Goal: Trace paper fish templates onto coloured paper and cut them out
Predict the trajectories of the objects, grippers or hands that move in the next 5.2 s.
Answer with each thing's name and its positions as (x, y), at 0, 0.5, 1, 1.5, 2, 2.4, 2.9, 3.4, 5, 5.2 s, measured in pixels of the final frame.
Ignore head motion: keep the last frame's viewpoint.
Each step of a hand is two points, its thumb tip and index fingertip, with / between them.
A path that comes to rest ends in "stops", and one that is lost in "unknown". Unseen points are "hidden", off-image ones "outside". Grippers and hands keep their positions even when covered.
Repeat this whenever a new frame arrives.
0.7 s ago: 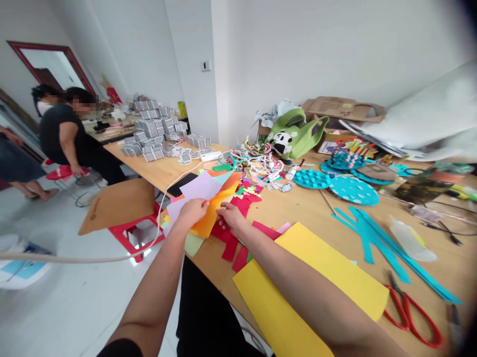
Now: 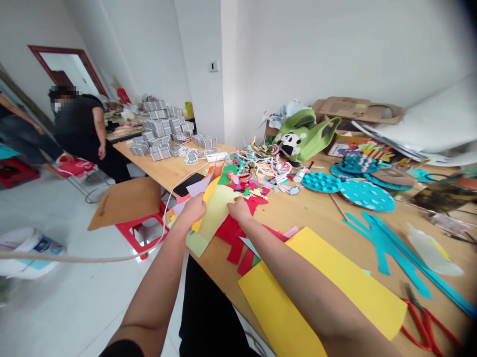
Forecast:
small green paper rectangle: (228, 175) (228, 175) (230, 170) (231, 171) (242, 135) (294, 228) (297, 289) (297, 289) (324, 304) (318, 304)
stack of lilac, orange and yellow papers: (201, 196) (196, 191) (193, 184) (192, 183) (193, 186) (194, 188) (197, 191) (200, 188) (227, 209) (227, 209)
left hand: (201, 202)/(207, 199) (200, 204)/(204, 197) (205, 207)/(210, 200) (205, 207)/(210, 199) (206, 208)/(210, 201) (207, 209)/(210, 199) (203, 205)/(206, 197) (208, 208)/(212, 197) (278, 272)/(290, 260) (274, 278)/(297, 274)
right hand: (225, 202)/(226, 200) (231, 179)/(233, 180) (228, 170)/(231, 170) (234, 161)/(235, 163) (253, 140)/(253, 136) (309, 215)/(311, 223) (246, 213)/(248, 221) (235, 194)/(237, 196) (432, 325)/(419, 318) (441, 314)/(427, 305)

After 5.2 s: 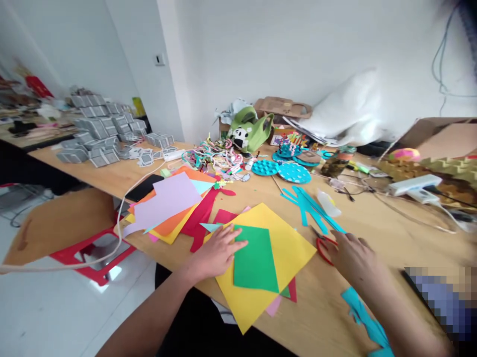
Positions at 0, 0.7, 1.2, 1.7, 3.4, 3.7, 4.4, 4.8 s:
large yellow paper sheet: (283, 258) (283, 258) (251, 260) (250, 213) (238, 221) (262, 247) (260, 257) (260, 257)
small green paper rectangle: (255, 258) (257, 259) (324, 236) (376, 249) (323, 207) (406, 189) (281, 232) (273, 228)
left hand: (231, 253)/(248, 243) (239, 249)/(246, 242) (247, 224)/(251, 208) (230, 188)/(231, 182) (204, 185)/(211, 176) (253, 218)/(268, 211) (260, 208)/(265, 204) (252, 216)/(259, 208)
right hand: (330, 240)/(325, 237) (262, 242)/(255, 231) (345, 234)/(347, 222) (396, 252)/(395, 243) (337, 212)/(353, 211) (418, 206)/(453, 202) (293, 246)/(298, 243) (293, 244)/(295, 244)

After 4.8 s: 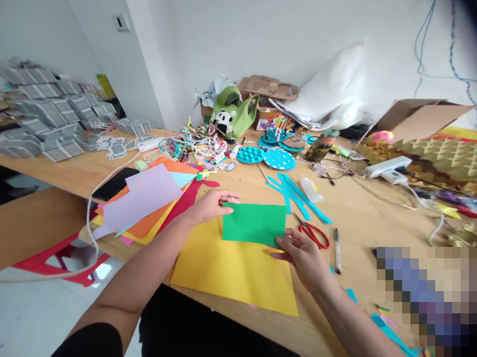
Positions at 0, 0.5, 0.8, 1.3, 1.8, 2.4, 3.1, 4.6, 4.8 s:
small green paper rectangle: (254, 224) (254, 240) (238, 244) (248, 225) stops
left hand: (234, 212)/(241, 202) (219, 232)/(229, 243) (219, 224)/(227, 216) (219, 322)/(238, 258) (221, 302)/(236, 259) (231, 275)/(241, 247) (252, 222)/(246, 222) (249, 221)/(245, 224) (252, 225)/(247, 226)
right hand: (275, 238)/(278, 236) (285, 232)/(279, 228) (262, 257)/(268, 269) (244, 213)/(243, 204) (244, 203)/(239, 200) (241, 203)/(239, 203) (243, 169)/(240, 172) (265, 231)/(266, 221) (269, 223)/(267, 222)

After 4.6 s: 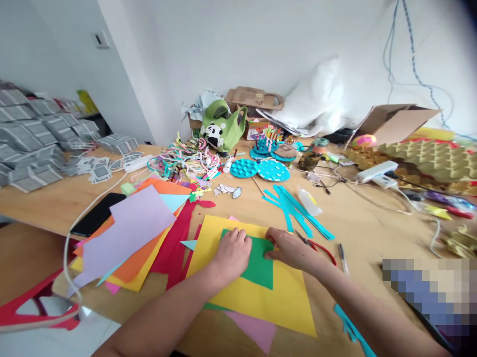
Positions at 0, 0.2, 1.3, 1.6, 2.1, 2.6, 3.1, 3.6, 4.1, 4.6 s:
white paper fish template: (228, 189) (228, 189) (230, 188) (231, 188) (240, 187) (248, 174) (272, 216) (260, 244) (265, 244) (267, 245)
left hand: (250, 246)/(246, 249) (254, 251)/(249, 252) (258, 261)/(254, 261) (258, 262)/(255, 261) (258, 261)/(255, 259) (257, 261)/(255, 260) (260, 264)/(260, 258) (256, 260)/(262, 252) stops
right hand: (268, 255)/(268, 243) (271, 245)/(269, 244) (229, 193)/(231, 190) (237, 188)/(233, 185) (246, 188)/(242, 186) (248, 175)/(249, 176) (274, 213)/(272, 212) (266, 243)/(259, 238) (343, 318)/(332, 290) (378, 339)/(367, 320)

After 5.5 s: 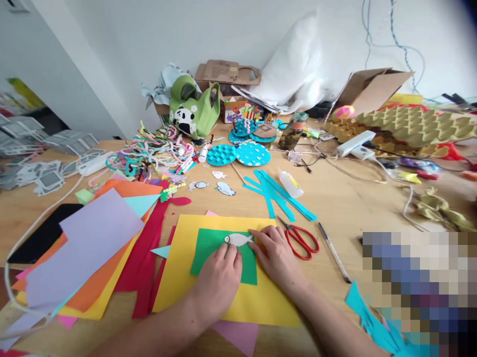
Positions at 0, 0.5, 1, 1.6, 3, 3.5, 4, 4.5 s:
left hand: (235, 265)/(239, 253) (235, 264)/(239, 253) (239, 267)/(243, 250) (236, 264)/(240, 247) (239, 269)/(245, 250) stops
right hand: (253, 241)/(248, 231) (254, 243)/(249, 230) (252, 243)/(245, 239) (260, 247)/(246, 244) (251, 249)/(251, 233) stops

